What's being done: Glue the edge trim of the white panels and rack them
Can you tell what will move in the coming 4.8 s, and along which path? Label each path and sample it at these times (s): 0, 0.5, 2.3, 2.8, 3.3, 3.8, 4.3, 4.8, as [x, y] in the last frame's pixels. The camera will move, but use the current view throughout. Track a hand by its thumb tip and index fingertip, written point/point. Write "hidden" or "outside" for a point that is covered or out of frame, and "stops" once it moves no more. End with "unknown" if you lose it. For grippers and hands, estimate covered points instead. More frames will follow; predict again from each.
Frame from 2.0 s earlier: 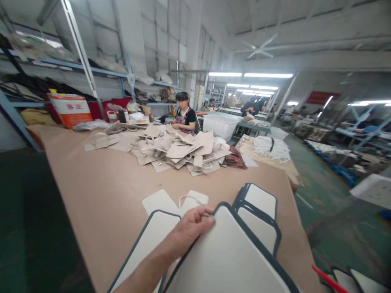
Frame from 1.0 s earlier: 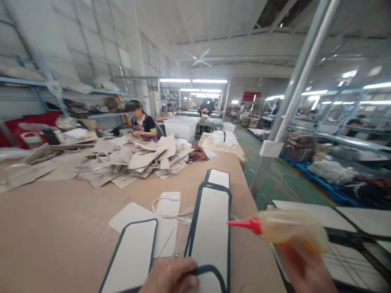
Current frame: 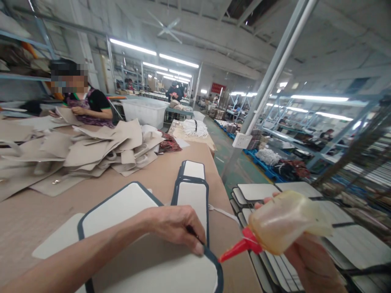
white panel with dark edge trim: [144, 260] [149, 287] [152, 280] [147, 270] [159, 261] [197, 245] [194, 250] [182, 262]
glue squeeze bottle with red nozzle: [284, 221] [300, 233] hidden hidden [302, 254] [312, 232] [284, 226] [264, 231]
left hand: [211, 258]/[197, 262] [226, 274]/[210, 274] [205, 214]/[190, 219] [198, 206]/[189, 213] [193, 193]/[185, 199] [198, 189]/[189, 196] [191, 203]/[188, 209] [185, 210]/[182, 217]
right hand: [289, 219]/[279, 197] [303, 236]/[294, 205] unknown

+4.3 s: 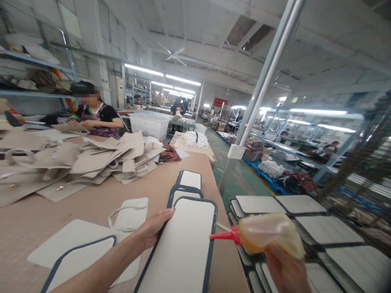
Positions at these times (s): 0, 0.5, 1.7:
white panel with dark edge trim: [180, 256] [169, 269] [159, 280]
glue squeeze bottle with red nozzle: [268, 234] [249, 239] [261, 256]
left hand: [181, 209]/[179, 216] [175, 216]/[172, 224] [178, 205]/[175, 213]
right hand: [267, 239]/[271, 218] [253, 245]/[254, 226] [259, 265]/[264, 236]

